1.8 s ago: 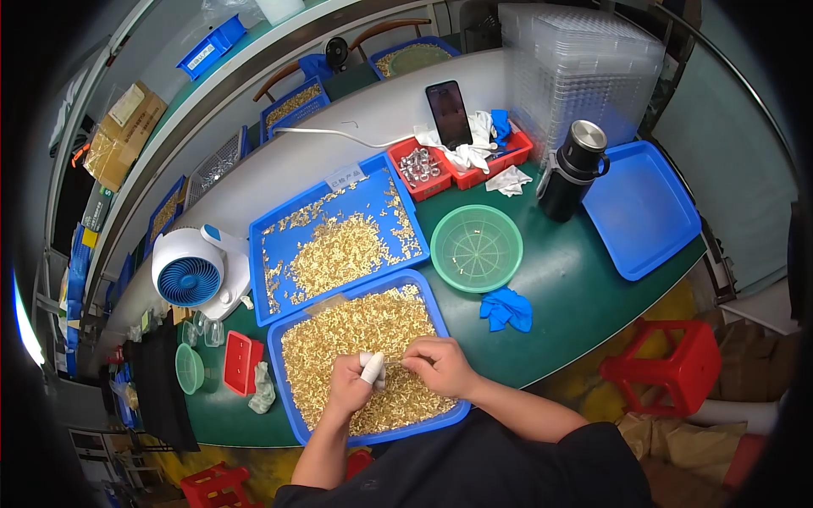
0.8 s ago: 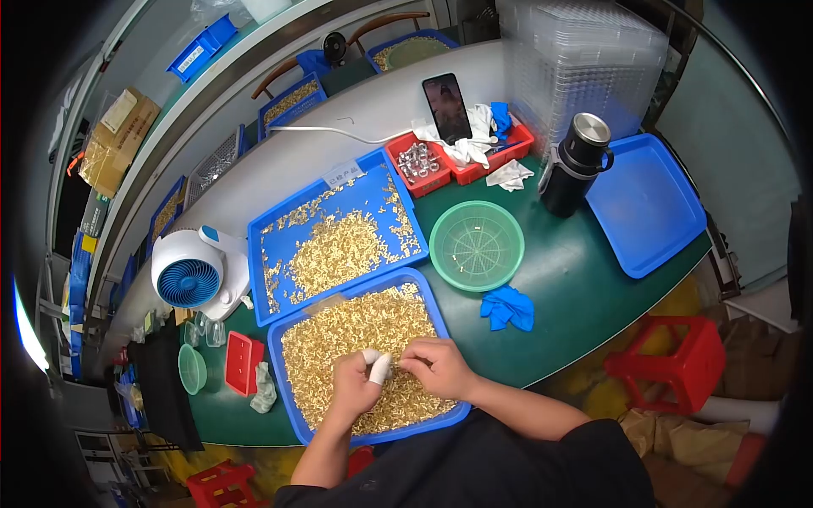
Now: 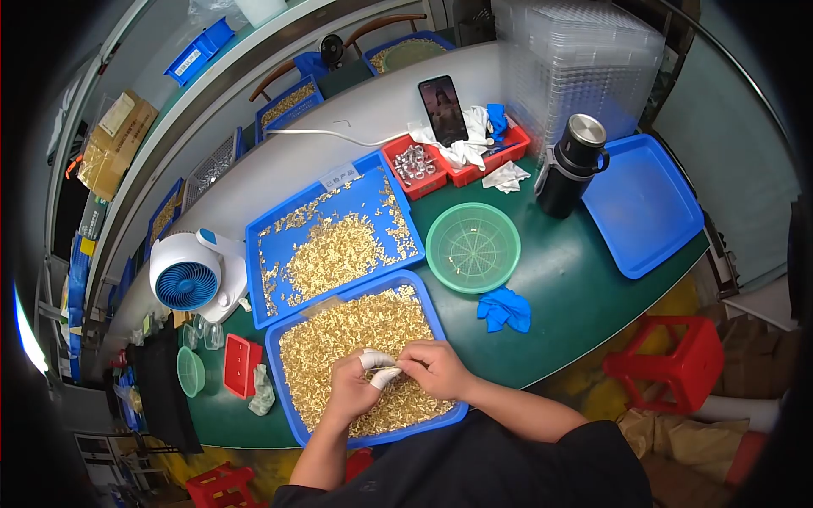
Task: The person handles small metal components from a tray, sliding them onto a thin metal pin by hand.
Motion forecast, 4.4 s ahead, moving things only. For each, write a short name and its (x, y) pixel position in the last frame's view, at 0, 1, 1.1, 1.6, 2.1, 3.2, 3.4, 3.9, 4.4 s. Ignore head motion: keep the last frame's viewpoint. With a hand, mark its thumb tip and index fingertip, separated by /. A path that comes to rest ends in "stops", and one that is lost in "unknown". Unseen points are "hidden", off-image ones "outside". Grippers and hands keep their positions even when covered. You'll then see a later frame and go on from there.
left hand: (396, 370)/(392, 364) (392, 371)/(379, 345) (379, 375)/(373, 347) (370, 369)/(367, 363) (373, 369)/(371, 361) (370, 368)/(371, 371) (360, 363)/(373, 375) (364, 364)/(364, 349) (373, 370)/(373, 361)

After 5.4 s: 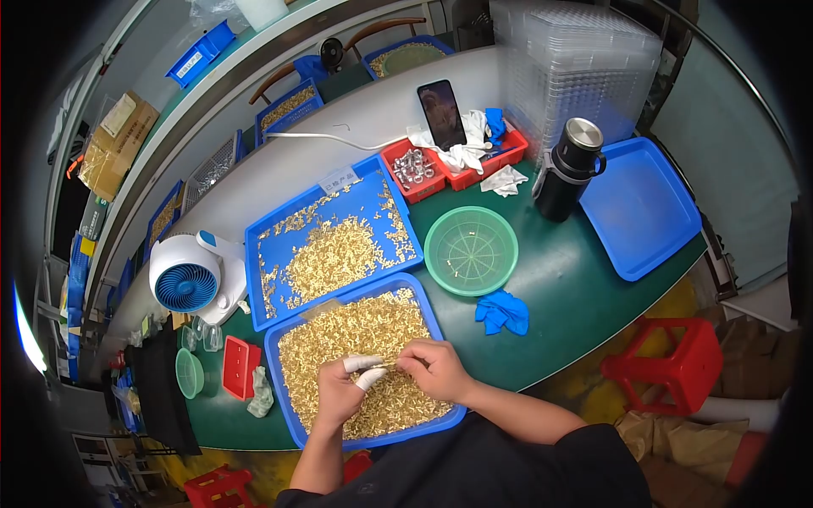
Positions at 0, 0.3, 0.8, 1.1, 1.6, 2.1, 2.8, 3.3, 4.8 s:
left hand: (380, 370)/(377, 362) (376, 372)/(374, 366) (379, 369)/(375, 364) (383, 367)/(378, 363) (332, 311)/(323, 288) (394, 367)/(393, 359) (392, 368)/(389, 360) (306, 292)/(292, 272) (377, 372)/(371, 363)

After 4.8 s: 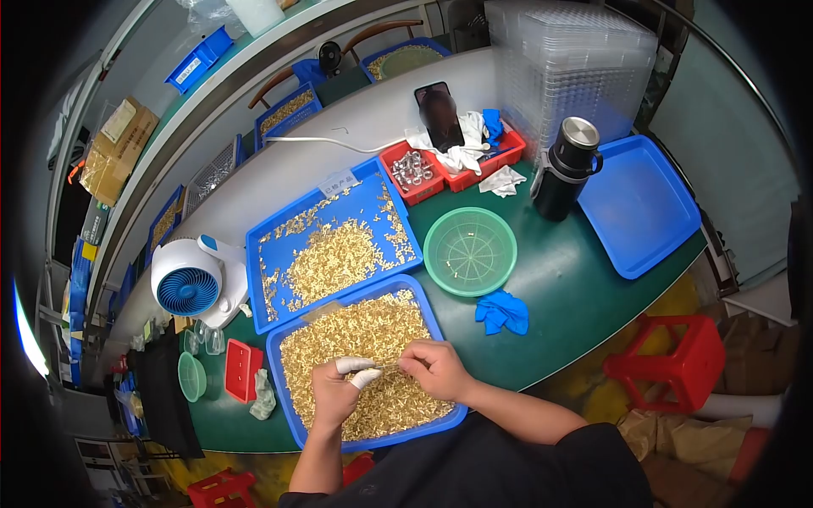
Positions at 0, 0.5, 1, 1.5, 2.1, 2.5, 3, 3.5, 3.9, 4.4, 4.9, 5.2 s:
left hand: (377, 373)/(372, 364) (373, 371)/(368, 364) (373, 368)/(368, 362) (379, 368)/(374, 361) (386, 371)/(383, 359) (362, 361)/(364, 349) (379, 371)/(372, 362) (377, 364)/(374, 362) (380, 365)/(375, 362) (382, 385)/(373, 362) (365, 362)/(363, 353) (375, 366)/(372, 358)

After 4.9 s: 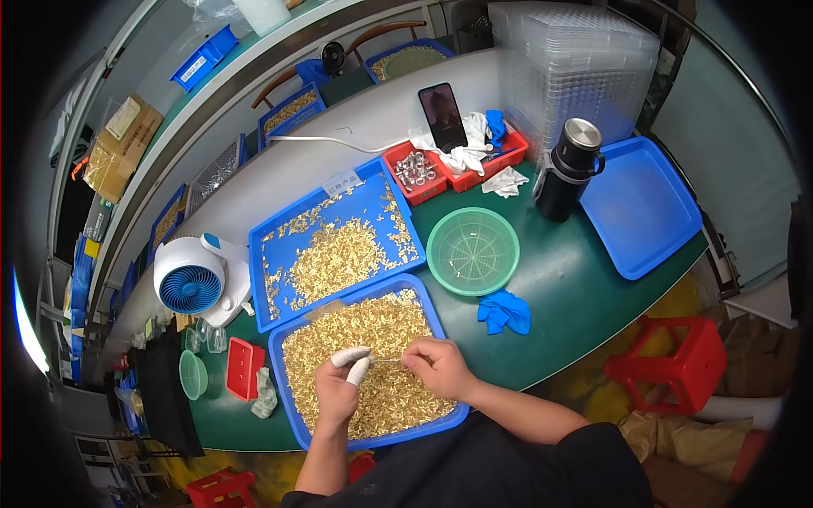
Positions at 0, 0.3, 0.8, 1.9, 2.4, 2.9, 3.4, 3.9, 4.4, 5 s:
left hand: (368, 361)/(366, 352) (377, 365)/(375, 356) (375, 363)/(376, 358) (379, 379)/(374, 368) (373, 365)/(370, 358) (376, 364)/(374, 358) (385, 365)/(380, 358) stops

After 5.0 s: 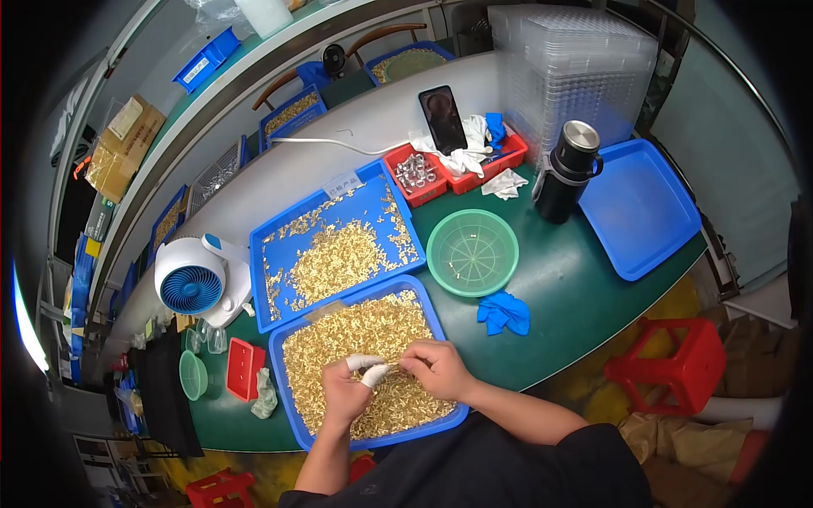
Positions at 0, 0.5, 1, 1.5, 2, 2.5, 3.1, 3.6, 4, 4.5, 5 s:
left hand: (384, 367)/(380, 363) (316, 302)/(304, 289) (396, 367)/(394, 358) (391, 369)/(390, 362) (326, 311)/(323, 301) (381, 392)/(374, 372) (375, 368)/(371, 359) (370, 371)/(369, 361) (371, 370)/(368, 363) (373, 365)/(371, 359) (372, 364)/(372, 357)

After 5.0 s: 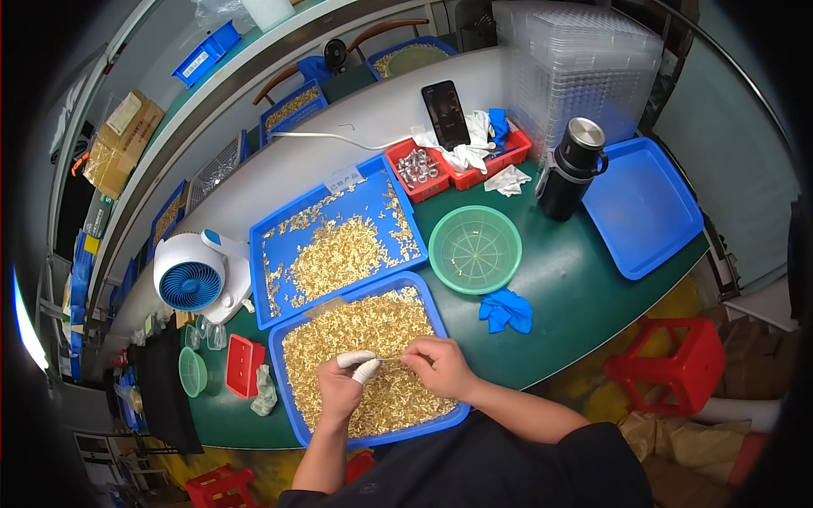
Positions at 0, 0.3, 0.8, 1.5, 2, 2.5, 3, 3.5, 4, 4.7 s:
left hand: (373, 361)/(373, 354) (373, 365)/(372, 359) (376, 370)/(376, 365) (374, 365)/(374, 361) (372, 366)/(369, 358) (376, 371)/(372, 362) (382, 370)/(378, 370) (400, 371)/(393, 364) (392, 365)/(387, 360) (384, 387)/(376, 367)

